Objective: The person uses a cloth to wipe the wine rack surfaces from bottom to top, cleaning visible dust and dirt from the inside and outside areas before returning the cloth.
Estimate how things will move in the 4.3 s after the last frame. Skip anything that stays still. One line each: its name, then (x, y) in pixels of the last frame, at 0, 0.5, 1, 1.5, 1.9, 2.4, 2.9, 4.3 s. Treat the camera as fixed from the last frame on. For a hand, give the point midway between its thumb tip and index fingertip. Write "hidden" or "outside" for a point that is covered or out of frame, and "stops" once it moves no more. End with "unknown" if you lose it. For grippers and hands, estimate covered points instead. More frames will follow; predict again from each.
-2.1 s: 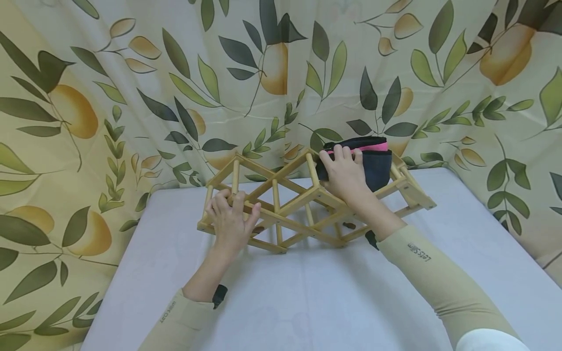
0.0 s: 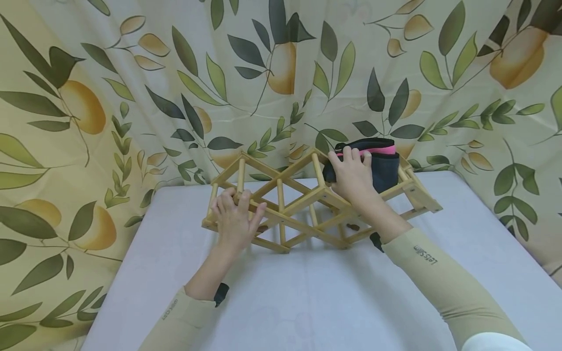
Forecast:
black and pink cleaning mitt: (369, 165) (369, 165) (369, 165) (377, 150) (351, 186) (292, 232) (286, 231) (282, 234)
wooden lattice wine rack: (313, 198) (315, 198) (314, 198) (314, 197) (298, 202) (317, 195) stops
left hand: (268, 199) (246, 204) (231, 213) stops
right hand: (342, 170) (342, 170) (340, 168) (346, 152) (315, 204) (271, 254) (266, 240) (262, 239)

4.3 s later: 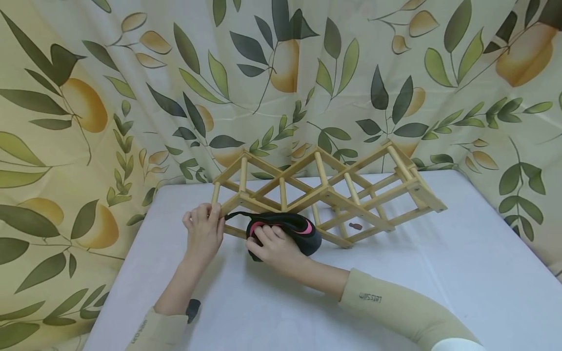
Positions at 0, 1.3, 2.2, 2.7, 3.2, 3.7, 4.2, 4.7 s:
black and pink cleaning mitt: (284, 234) (292, 239) (288, 243) (293, 239) (297, 239) (293, 237) (323, 245) (406, 260)
right hand: (265, 239) (271, 244) (268, 254) (271, 246) (276, 247) (272, 246) (301, 258) (373, 265)

